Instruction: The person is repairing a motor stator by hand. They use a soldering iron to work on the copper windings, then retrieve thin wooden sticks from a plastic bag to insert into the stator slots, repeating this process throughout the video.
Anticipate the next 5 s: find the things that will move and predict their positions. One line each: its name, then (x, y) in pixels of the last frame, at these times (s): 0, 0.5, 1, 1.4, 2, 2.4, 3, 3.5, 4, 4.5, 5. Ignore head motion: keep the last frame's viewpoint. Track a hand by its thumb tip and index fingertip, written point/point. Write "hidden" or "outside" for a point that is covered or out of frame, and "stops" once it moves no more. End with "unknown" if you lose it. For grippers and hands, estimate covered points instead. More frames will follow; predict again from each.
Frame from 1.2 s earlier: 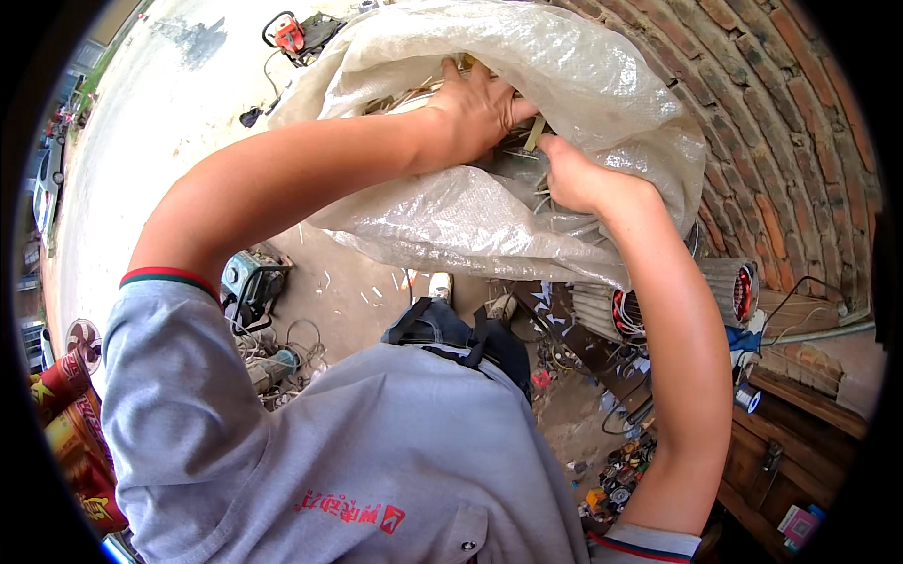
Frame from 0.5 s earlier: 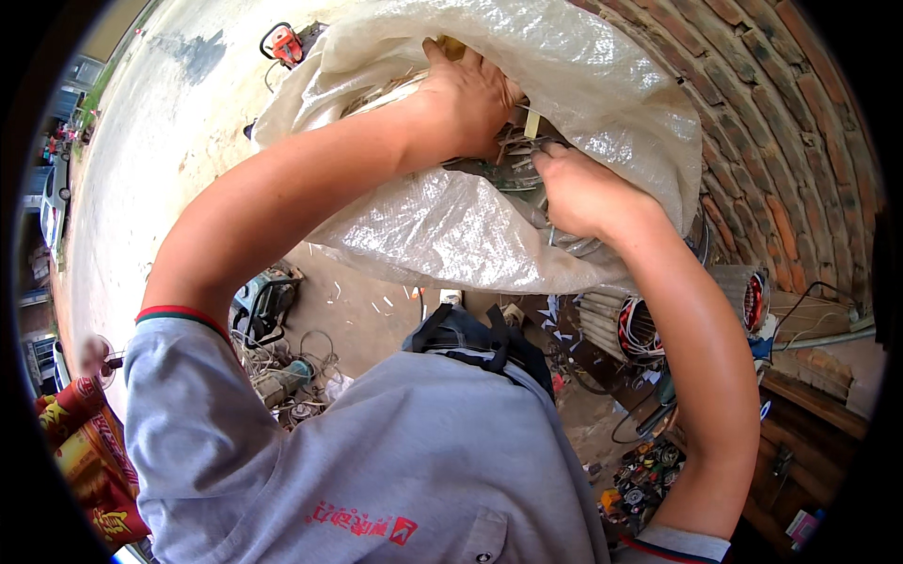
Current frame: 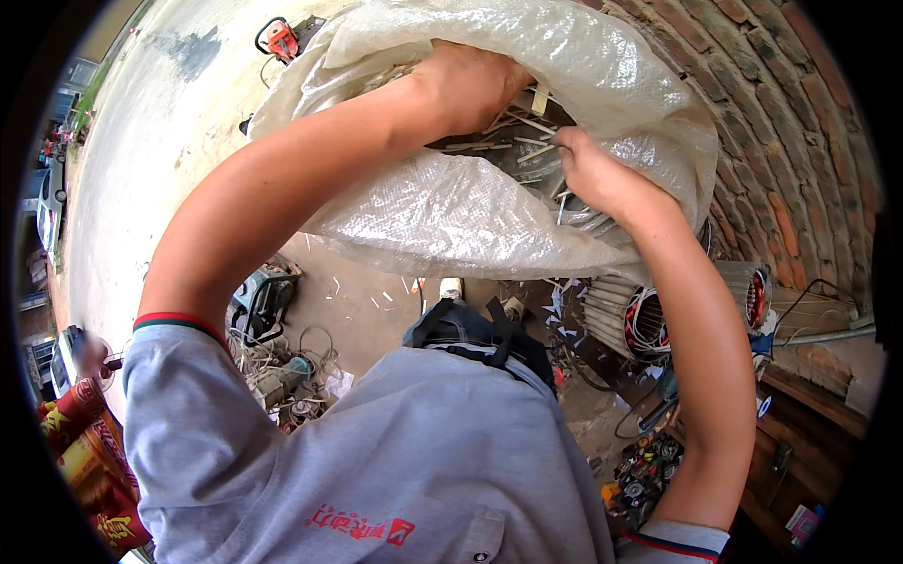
long white insulation sleeves: hidden (525, 117) (515, 110) (559, 195) (587, 224) (527, 220) (542, 226) (542, 226) hidden hidden hidden
thin curved white wire: hidden hidden hidden hidden hidden hidden hidden (642, 171) (461, 171) (384, 227) hidden
short white sleeve piece: hidden hidden hidden hidden hidden hidden hidden (550, 167) (499, 162) (577, 307) (616, 402)
left hand: (500, 93)/(518, 68) (481, 97)/(497, 75) (488, 99)/(491, 78) (504, 108)/(521, 78) (492, 104)/(514, 68) (500, 102)/(506, 78) (510, 102)/(516, 82) (508, 102)/(527, 77) (482, 156)/(485, 143) (356, 262)/(349, 239) (604, 412)/(598, 406)
right hand: (562, 151)/(558, 149) (537, 154)/(523, 126) (514, 149)/(516, 148) (567, 274)/(566, 255) (603, 272)/(623, 244) (546, 209)/(538, 193) (543, 161)/(544, 159) (544, 167)/(542, 160) (502, 166)/(496, 158) (530, 338)/(531, 286) (611, 406)/(604, 399)

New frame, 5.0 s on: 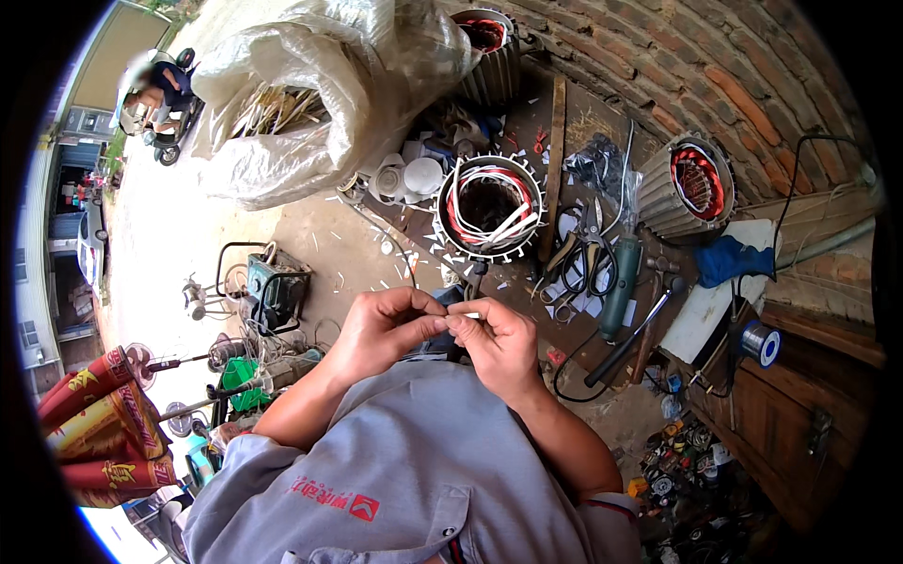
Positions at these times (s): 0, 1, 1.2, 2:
short white sleeve piece: (466, 316) (568, 311) (554, 308) (545, 318)
left hand: (441, 323)/(441, 318) (324, 151)/(303, 138) (330, 134)/(309, 118) (312, 138)/(304, 128)
right hand: (452, 318)/(450, 311) (567, 306)/(563, 304) (549, 299)/(545, 298) (547, 313)/(545, 308)

